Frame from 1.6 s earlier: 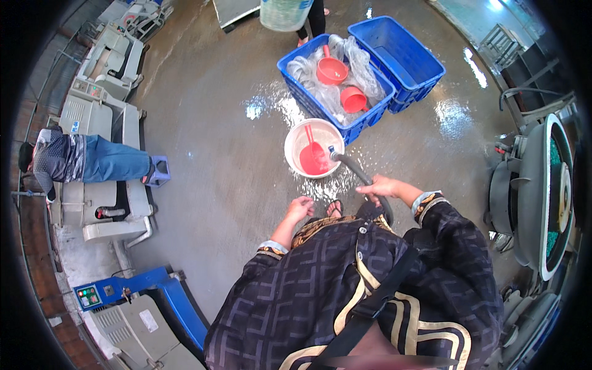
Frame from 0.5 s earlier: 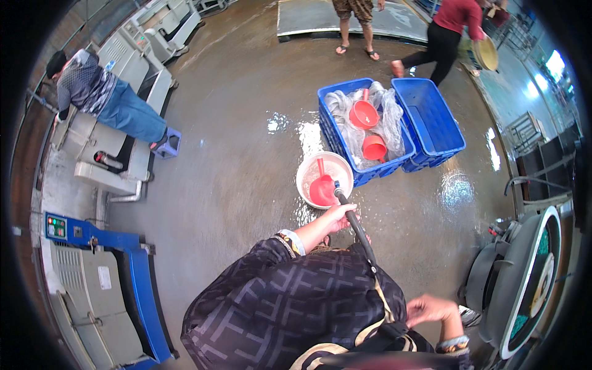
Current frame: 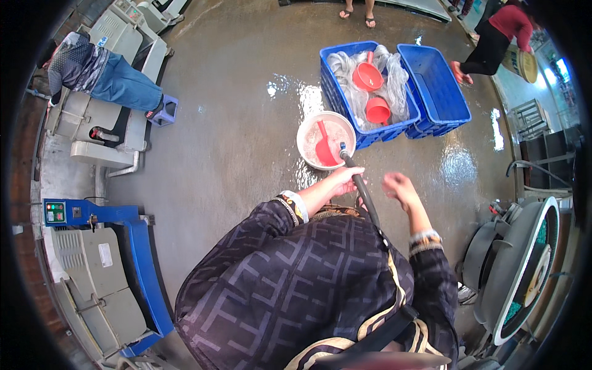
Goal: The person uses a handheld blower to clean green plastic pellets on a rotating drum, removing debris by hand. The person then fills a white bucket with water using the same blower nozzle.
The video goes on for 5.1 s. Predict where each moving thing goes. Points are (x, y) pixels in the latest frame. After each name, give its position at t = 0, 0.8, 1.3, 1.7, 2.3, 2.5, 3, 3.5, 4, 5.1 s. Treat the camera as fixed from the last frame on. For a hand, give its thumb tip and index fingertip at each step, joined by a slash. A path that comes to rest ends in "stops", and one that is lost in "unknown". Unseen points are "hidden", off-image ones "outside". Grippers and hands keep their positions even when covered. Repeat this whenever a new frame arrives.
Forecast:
gray hose with blue and metal nozzle: (352, 169) (349, 167) (346, 163) (347, 162) (346, 167) (345, 166) (342, 168) (342, 170) (341, 169) (340, 165)
left hand: (361, 169)/(361, 174) (362, 172)/(361, 180) (354, 168)/(353, 176) (353, 167)/(352, 176) (352, 170)/(351, 179) (353, 171)/(351, 180) (353, 173)/(351, 183) (354, 174)/(353, 185) (354, 172)/(354, 184) (318, 172)/(322, 180)
right hand: (388, 179)/(387, 179) (354, 179)/(357, 181) (348, 174)/(352, 182) (348, 172)/(350, 185) (345, 175)/(349, 185) (346, 177)/(348, 188) (347, 178)/(349, 187) (347, 181)/(353, 185) (347, 180)/(353, 187) (350, 173)/(348, 184)

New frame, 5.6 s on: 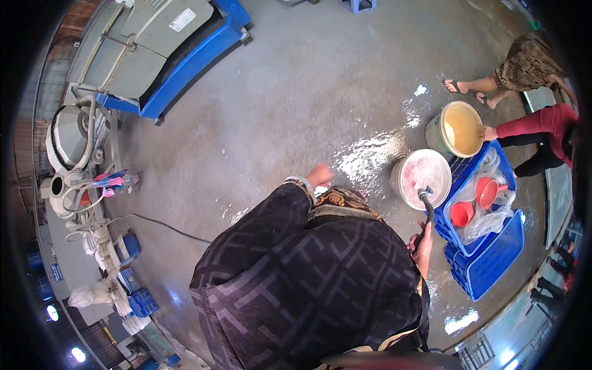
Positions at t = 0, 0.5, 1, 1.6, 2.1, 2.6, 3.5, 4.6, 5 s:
gray hose with blue and metal nozzle: (430, 212) (430, 215) (428, 217) (428, 217) (429, 219) (427, 220) (437, 218) (431, 222) (431, 226)
left hand: (333, 175)/(329, 180) (344, 174)/(341, 176) (344, 173)/(339, 176) (348, 173)/(344, 174) (347, 172)/(344, 172) (346, 171)/(343, 171) (356, 173)/(353, 173) (353, 175)/(349, 175) (351, 174)/(348, 174)
right hand: (431, 223)/(418, 222) (427, 224)/(416, 224) (410, 231)/(413, 225) (411, 232)/(413, 226) (411, 233)/(413, 227) (409, 234)/(411, 227) (422, 231)/(423, 226) (414, 235)/(415, 231) (414, 236)/(415, 232)

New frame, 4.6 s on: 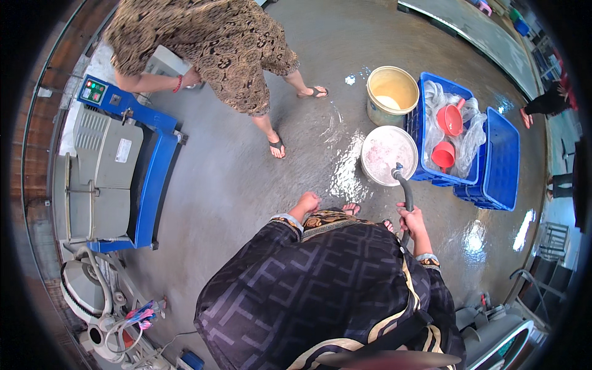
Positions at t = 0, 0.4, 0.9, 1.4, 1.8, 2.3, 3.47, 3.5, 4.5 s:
gray hose with blue and metal nozzle: (407, 189) (409, 193) (409, 191) (405, 192) (405, 189) (399, 184) (402, 151) (403, 148) (391, 141)
left hand: (321, 199)/(318, 202) (320, 199)/(317, 202) (321, 196)/(318, 199) (321, 197)/(319, 199) (321, 197)/(319, 199) (389, 180)/(383, 177) (409, 141)/(403, 127) (408, 140)/(402, 125) (397, 134)/(393, 119)
right hand: (400, 211)/(399, 206) (400, 212)/(400, 208) (399, 212)/(399, 207) (395, 212)/(395, 207) (395, 214)/(396, 208) (389, 212)/(392, 209) (399, 192)/(398, 197) (398, 191)/(398, 196) (389, 184)/(388, 186)

